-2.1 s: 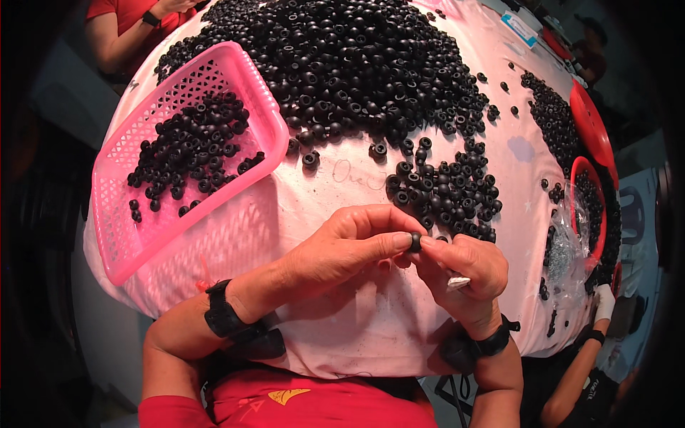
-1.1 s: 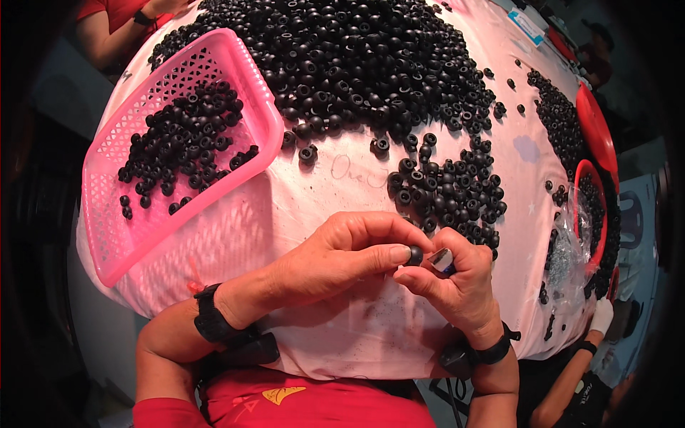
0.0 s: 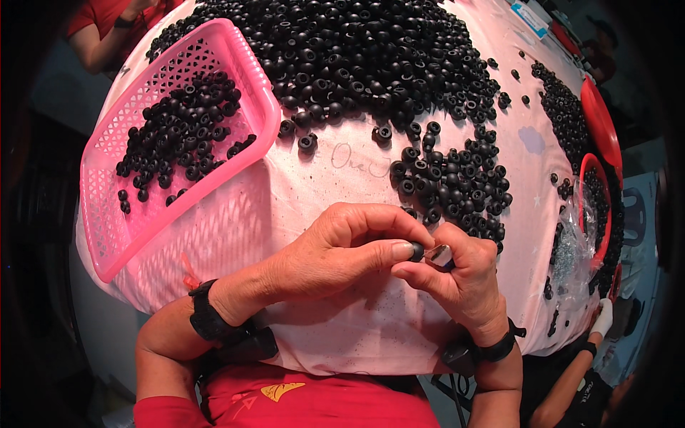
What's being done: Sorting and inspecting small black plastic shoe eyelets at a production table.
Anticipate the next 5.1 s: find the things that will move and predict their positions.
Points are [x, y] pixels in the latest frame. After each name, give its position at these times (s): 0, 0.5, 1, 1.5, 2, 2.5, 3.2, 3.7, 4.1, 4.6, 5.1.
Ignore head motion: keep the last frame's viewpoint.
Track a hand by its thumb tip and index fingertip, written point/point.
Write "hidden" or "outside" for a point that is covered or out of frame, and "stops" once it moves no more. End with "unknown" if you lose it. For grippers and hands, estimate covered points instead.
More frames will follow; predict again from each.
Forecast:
small metal trimming knife: [439, 256] [437, 257] [439, 261] [454, 261] [466, 268] [460, 293] [443, 254] stops
left hand: [412, 249]/[427, 243] [408, 252]/[425, 246] [411, 255]/[428, 250] [411, 250]/[429, 241] [408, 238]/[422, 240] [407, 238]/[419, 230] [400, 245]/[421, 229] [402, 248]/[423, 235] stops
right hand: [393, 276]/[435, 262] [392, 276]/[432, 264] [393, 282]/[429, 268] [400, 279]/[431, 261] [414, 266]/[428, 235] [424, 261]/[425, 247] [396, 273]/[429, 259] stops

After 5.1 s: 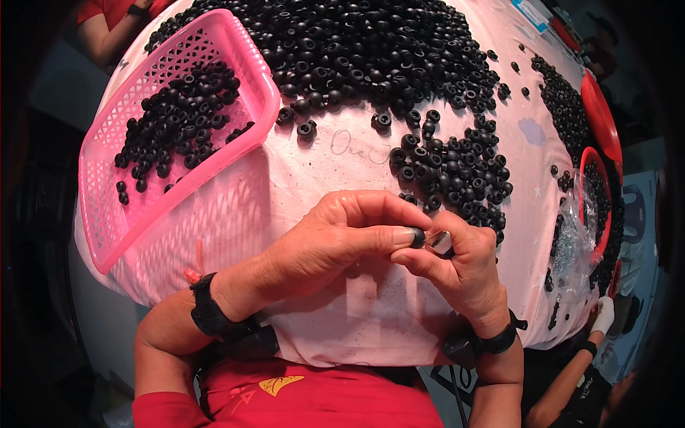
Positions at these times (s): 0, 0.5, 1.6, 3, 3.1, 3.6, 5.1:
small metal trimming knife: [440, 242] [439, 241] [451, 242] [479, 262] [477, 256] [459, 257] [477, 264]
left hand: [404, 235]/[421, 225] [404, 234]/[421, 224] [403, 229]/[418, 215] [405, 214]/[427, 213] [404, 213]/[427, 215] [420, 229]/[437, 222] [410, 228]/[424, 221]
right hand: [394, 261]/[425, 245] [394, 261]/[425, 244] [397, 259]/[428, 241] [418, 250]/[433, 212] [422, 249]/[439, 207] [417, 253]/[425, 223] [423, 245]/[430, 219]

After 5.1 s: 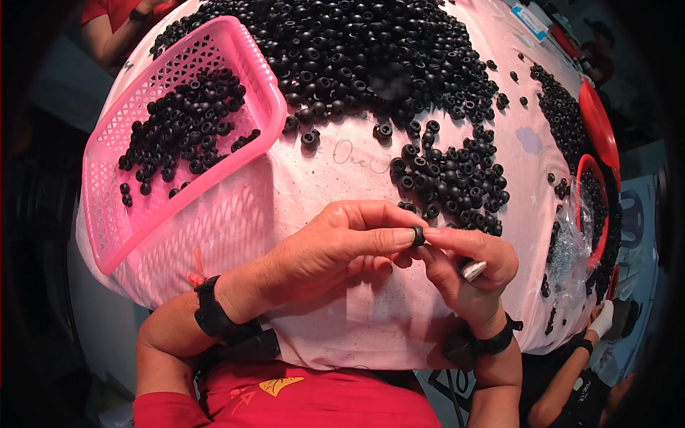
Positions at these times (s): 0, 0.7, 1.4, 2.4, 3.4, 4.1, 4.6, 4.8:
small metal trimming knife: [473, 270] [445, 248] [440, 247] [436, 249] [436, 250] [477, 251] [469, 257] [470, 256]
black plastic eyelet: [417, 236] [418, 240] [416, 242] [413, 244] [413, 240] [412, 250] [416, 240] [416, 236]
left hand: [408, 235]/[422, 229] [405, 239]/[426, 227] [406, 244]/[423, 234] [404, 245]/[421, 236] [405, 243]/[422, 233] [407, 241]/[416, 243] [407, 225]/[422, 238] [408, 227]/[422, 230]
right hand: [421, 252]/[428, 227] [399, 265]/[431, 252] [395, 268]/[429, 252] [394, 268]/[424, 252] [393, 265]/[421, 248] [424, 251]/[426, 236] [413, 259]/[424, 228] [416, 255]/[427, 225]

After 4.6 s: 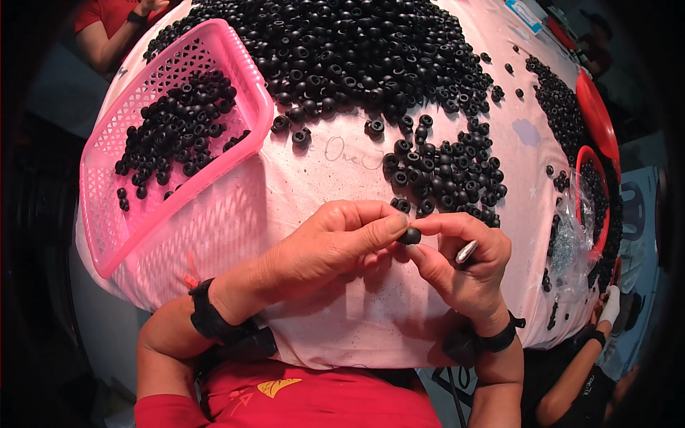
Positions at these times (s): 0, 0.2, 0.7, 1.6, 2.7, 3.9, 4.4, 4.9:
small metal trimming knife: [466, 253] [467, 252] [439, 296] [460, 293] [471, 247] [468, 252] [439, 293] [446, 248]
black plastic eyelet: [410, 236] [411, 232] [408, 233] hidden [405, 262] [412, 242] [410, 230] [411, 235]
right hand: [409, 256]/[418, 224] [411, 252]/[422, 221] [418, 255]/[415, 240] [411, 258]/[418, 245] [415, 266]/[418, 252] [409, 264]/[419, 228] [416, 251]/[418, 229] [396, 265]/[427, 253]

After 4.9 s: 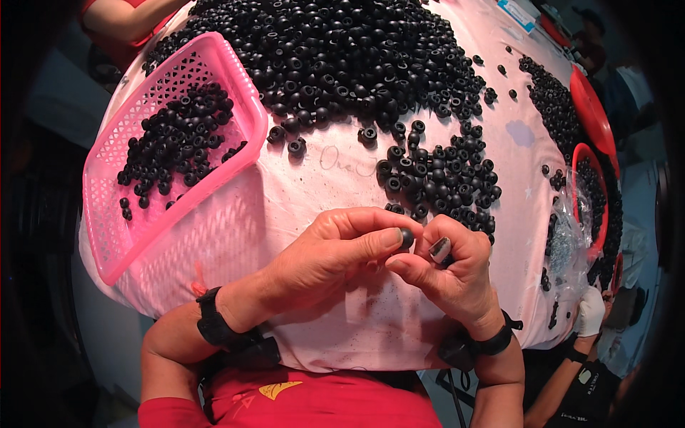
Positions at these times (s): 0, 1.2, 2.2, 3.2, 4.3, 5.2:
small metal trimming knife: [440, 250] [429, 249] [442, 287] [490, 213] [462, 225] [452, 254]
black plastic eyelet: [405, 239] [404, 243] [406, 239] [345, 160] hidden hidden
left hand: [393, 234]/[415, 228] [396, 243]/[414, 235] [396, 236]/[412, 231] [324, 164]/[351, 144] [392, 213]/[403, 193] [390, 229]/[407, 219]
right hand: [391, 268]/[422, 256] [387, 271]/[412, 251] [407, 258]/[413, 234] [463, 191]/[469, 182] [430, 218]/[436, 205] [404, 246]/[406, 218]

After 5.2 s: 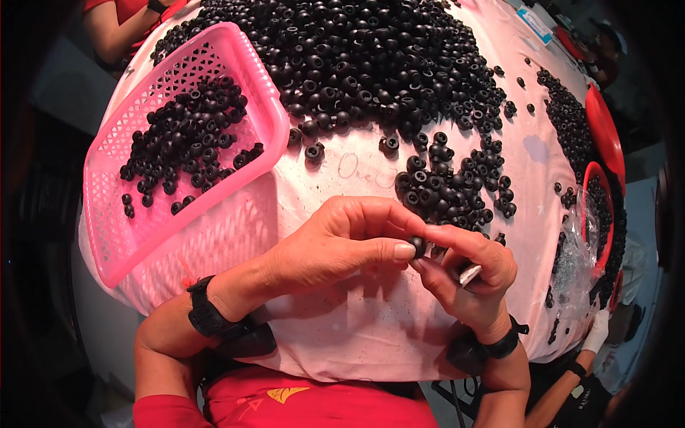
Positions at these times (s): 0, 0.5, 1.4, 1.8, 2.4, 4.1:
small metal trimming knife: [469, 275] [473, 272] [472, 274] [456, 263] [443, 264] [437, 268]
black plastic eyelet: [417, 247] [416, 249] [418, 261] [416, 252] [417, 260] [412, 267]
left hand: [410, 248]/[426, 236] [407, 240]/[421, 234] [410, 253]/[424, 251] [408, 250]/[427, 238] [410, 259]/[427, 247] [407, 267]/[422, 258]
right hand: [421, 263]/[426, 237] [419, 265]/[429, 239] [419, 273]/[425, 245] [403, 281]/[433, 264] [396, 285]/[433, 264] [394, 293]/[436, 274]

